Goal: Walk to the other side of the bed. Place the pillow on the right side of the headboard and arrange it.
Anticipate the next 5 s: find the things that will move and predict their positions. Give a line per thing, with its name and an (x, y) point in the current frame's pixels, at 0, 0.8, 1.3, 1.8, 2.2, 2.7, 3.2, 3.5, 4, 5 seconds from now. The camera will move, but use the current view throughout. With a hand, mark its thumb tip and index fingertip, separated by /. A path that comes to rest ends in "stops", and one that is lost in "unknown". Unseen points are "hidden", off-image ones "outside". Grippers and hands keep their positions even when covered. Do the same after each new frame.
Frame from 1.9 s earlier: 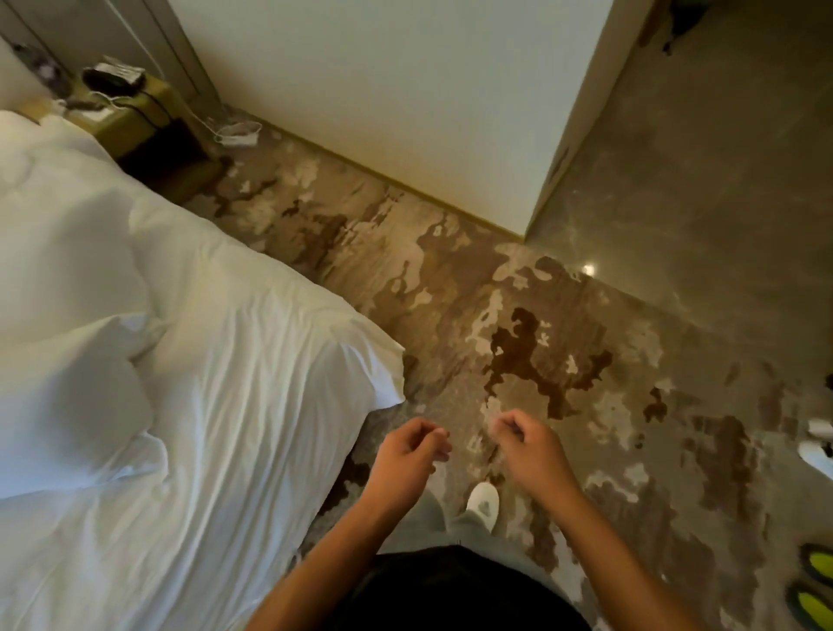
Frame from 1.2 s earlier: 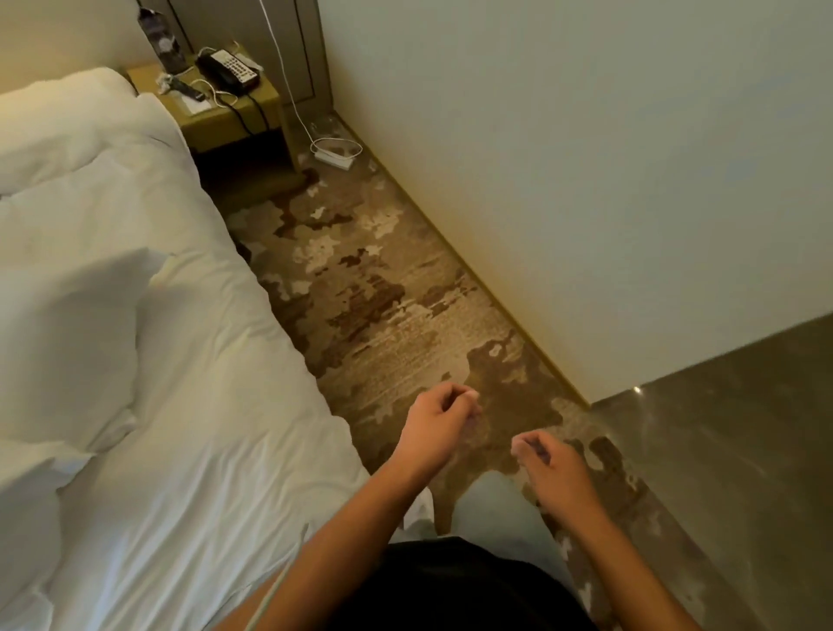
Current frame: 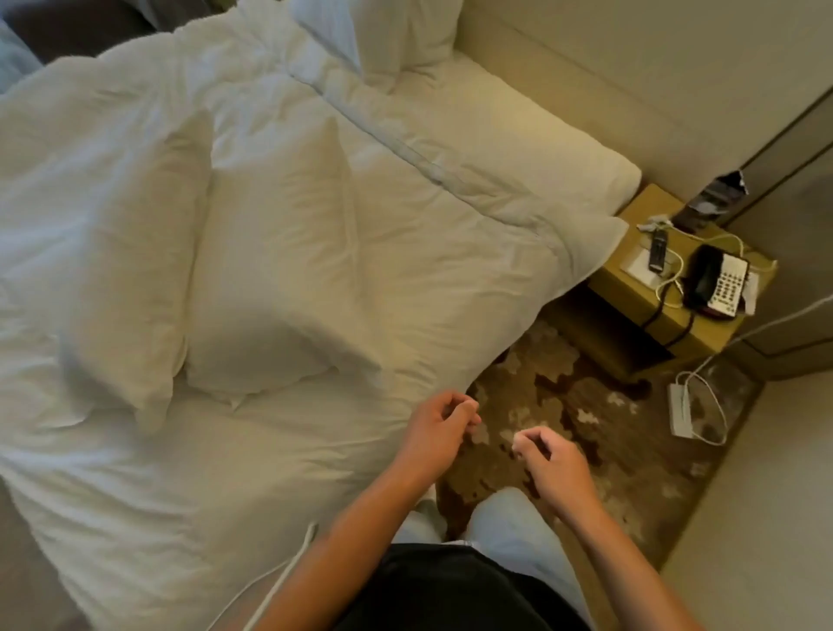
large white pillow: (277, 271) (277, 271) (281, 241) (282, 248) (285, 248) (336, 193) (530, 5) outside (615, 78) (487, 117)
left hand: (470, 400)/(480, 406) (323, 168)/(329, 176) (284, 215)/(259, 213) (285, 229)/(254, 222) (295, 233)/(262, 224) (326, 170)/(292, 159) outside outside (594, 12)/(568, 19) (453, 92)/(443, 98)
right hand: (516, 437)/(512, 441) (394, 211)/(398, 218) (324, 228)/(342, 221) (312, 230)/(354, 232) (332, 228)/(342, 235) (344, 137)/(360, 139) outside outside outside/(634, 4) (515, 71)/(518, 69)

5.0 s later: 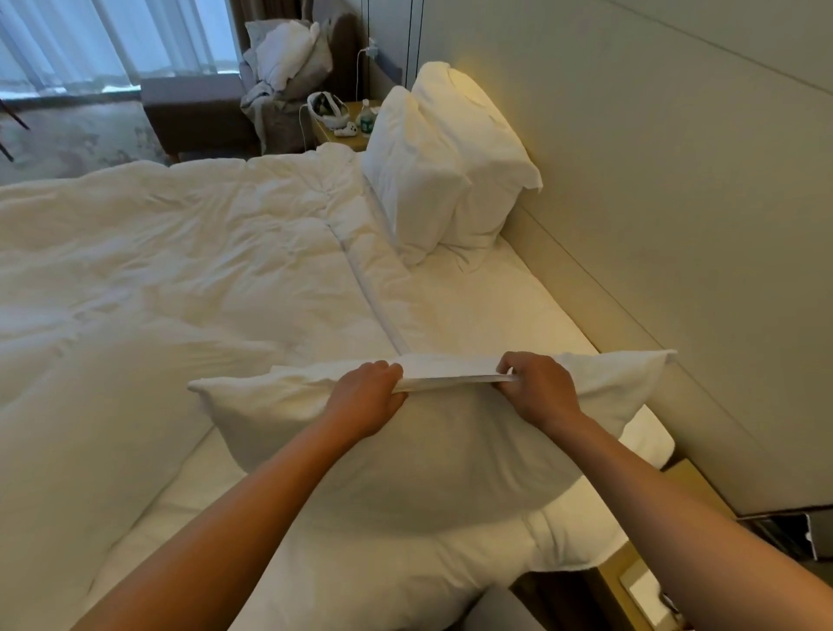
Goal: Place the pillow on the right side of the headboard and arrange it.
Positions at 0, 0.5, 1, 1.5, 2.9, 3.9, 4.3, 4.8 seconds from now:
large white pillow: (436, 436) (436, 417) (437, 422) (444, 422) (443, 417) (598, 345) (592, 331) (588, 331)
left hand: (405, 386)/(394, 385) (350, 358)/(356, 363) (361, 375)/(363, 376) (346, 356)/(340, 373) (347, 328)/(351, 342) (527, 265)/(522, 280) (517, 271)/(517, 285) (513, 282)/(512, 294)
right hand: (494, 380)/(500, 378) (510, 356)/(508, 356) (517, 345)/(520, 360) (486, 370)/(499, 363) (557, 325)/(556, 349) (692, 312)/(683, 330) (649, 315)/(647, 324) (632, 320)/(632, 326)

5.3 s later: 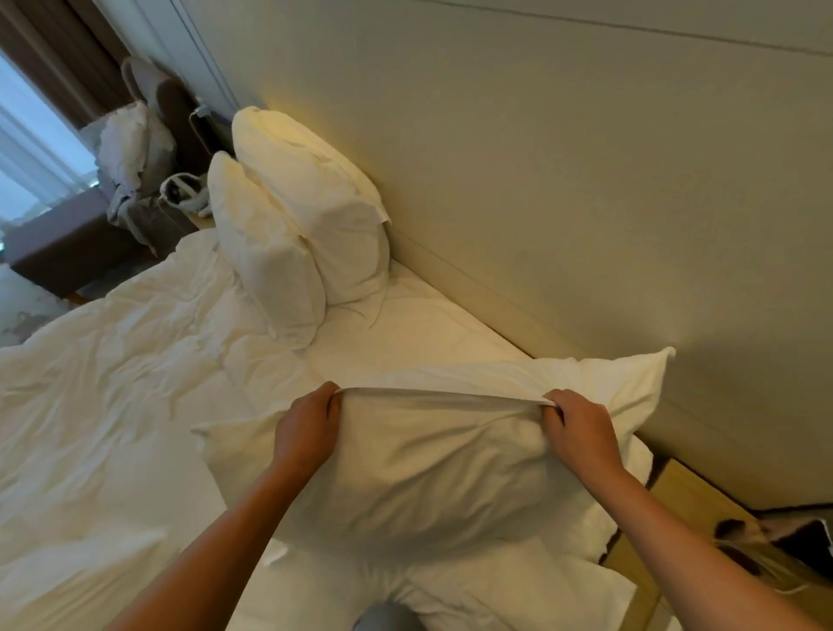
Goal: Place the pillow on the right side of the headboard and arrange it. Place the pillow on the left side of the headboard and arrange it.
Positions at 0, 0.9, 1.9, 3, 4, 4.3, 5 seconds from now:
large white pillow: (442, 455) (385, 388) (381, 383) (457, 307) (508, 296) (501, 308) (313, 539)
left hand: (331, 394)/(339, 410) (321, 252)/(334, 258) (343, 282)/(349, 291) (444, 322)/(438, 295) (516, 368)/(493, 344) (477, 410)/(465, 401) outside
right hand: (550, 403)/(540, 406) (567, 343)/(563, 368) (500, 378)/(491, 393) (511, 351)/(528, 322) (553, 366)/(554, 334) (538, 382)/(539, 349) outside

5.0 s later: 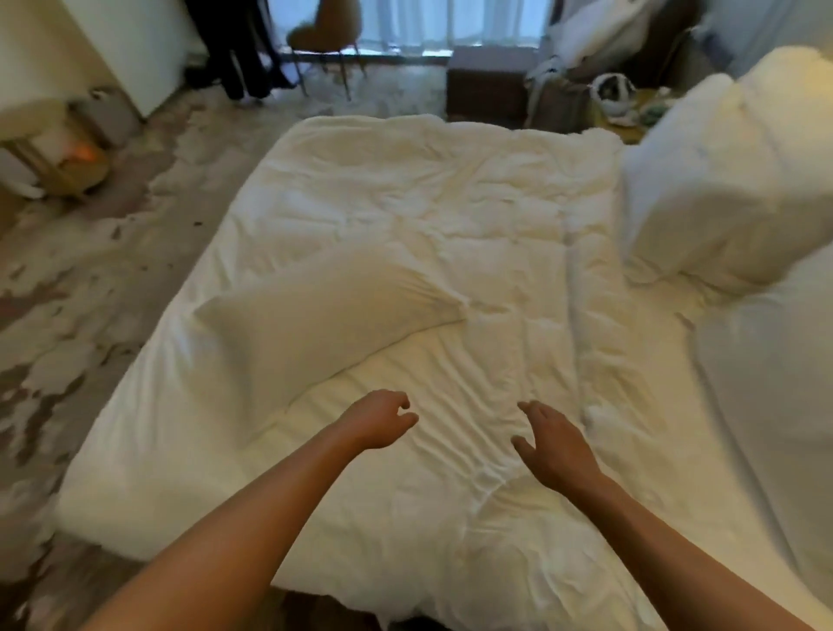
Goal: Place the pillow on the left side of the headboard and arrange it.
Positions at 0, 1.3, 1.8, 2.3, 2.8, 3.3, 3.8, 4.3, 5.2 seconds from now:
smaller white pillow: (325, 325) (325, 325) (344, 341) (343, 336) (356, 331) (373, 358) (396, 364) (435, 402) (567, 469)
left hand: (416, 413)/(406, 406) (225, 295)/(222, 296) (255, 283)/(249, 300) (263, 301)/(254, 303) (271, 345)/(257, 331) (288, 384)/(281, 390) (294, 398)/(284, 414) (309, 348)/(305, 363) (501, 382)/(500, 390)
right hand: (514, 435)/(523, 400) (272, 300)/(285, 280) (262, 324)/(288, 298) (268, 346)/(301, 316) (297, 315)/(308, 285) (381, 331)/(383, 313) (418, 344)/(420, 346) (466, 360)/(472, 363) (676, 466)/(687, 477)

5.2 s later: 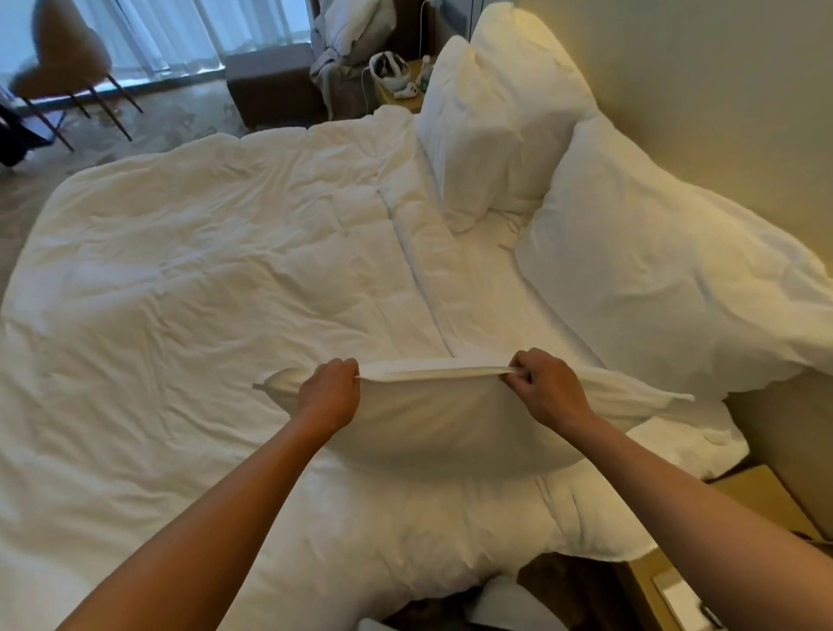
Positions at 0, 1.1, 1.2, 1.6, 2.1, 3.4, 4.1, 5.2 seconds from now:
smaller white pillow: (456, 416) (463, 398) (464, 402) (464, 405) (466, 408) (629, 346) (597, 306) (603, 284)
left hand: (348, 373)/(352, 381) (397, 360)/(395, 363) (395, 359)/(389, 368) (389, 360)/(385, 376) (382, 358)/(380, 374) (586, 226)/(581, 238) (567, 275)/(550, 251) (605, 253)/(553, 233)
right hand: (507, 376)/(517, 381) (537, 360)/(549, 370) (535, 356)/(547, 368) (537, 362)/(550, 372) (542, 366)/(553, 383) (732, 339)/(730, 368) (638, 293)/(658, 277) (635, 226)/(647, 240)

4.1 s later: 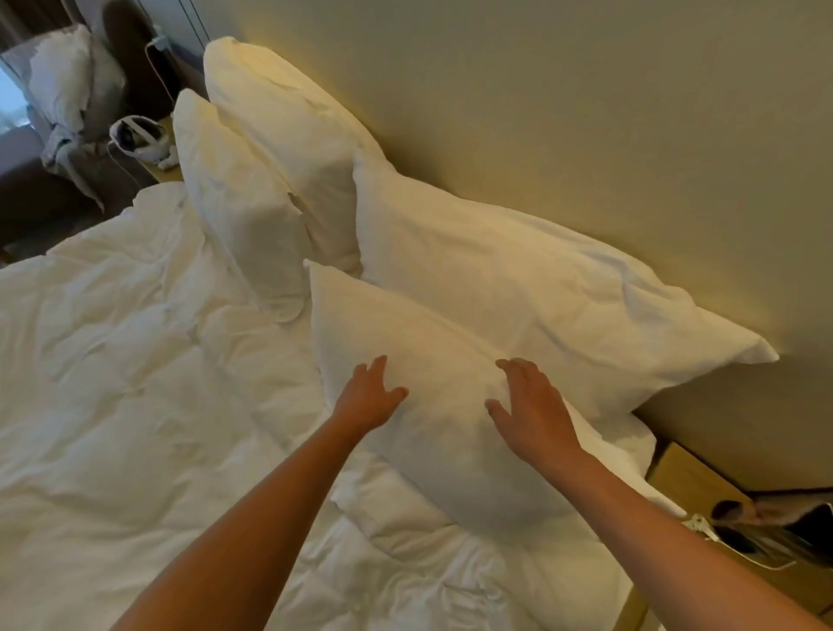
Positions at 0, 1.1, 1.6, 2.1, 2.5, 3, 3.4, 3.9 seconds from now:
smaller white pillow: (456, 410) (452, 364) (420, 402) (413, 373) (421, 376) (443, 368) (439, 373) (449, 379)
left hand: (407, 387)/(379, 355) (439, 334)/(377, 322) (386, 385)/(334, 363) (415, 385)/(374, 364) (427, 393)/(378, 378) (451, 384)/(400, 367) (458, 391)/(414, 356) (483, 421)/(439, 385)
right hand: (488, 399)/(502, 362) (455, 295)/(474, 311) (392, 353)/(414, 364) (444, 336)/(463, 311) (454, 361)/(469, 364) (482, 353)/(491, 365) (500, 373)/(509, 375) (538, 419)/(544, 398)

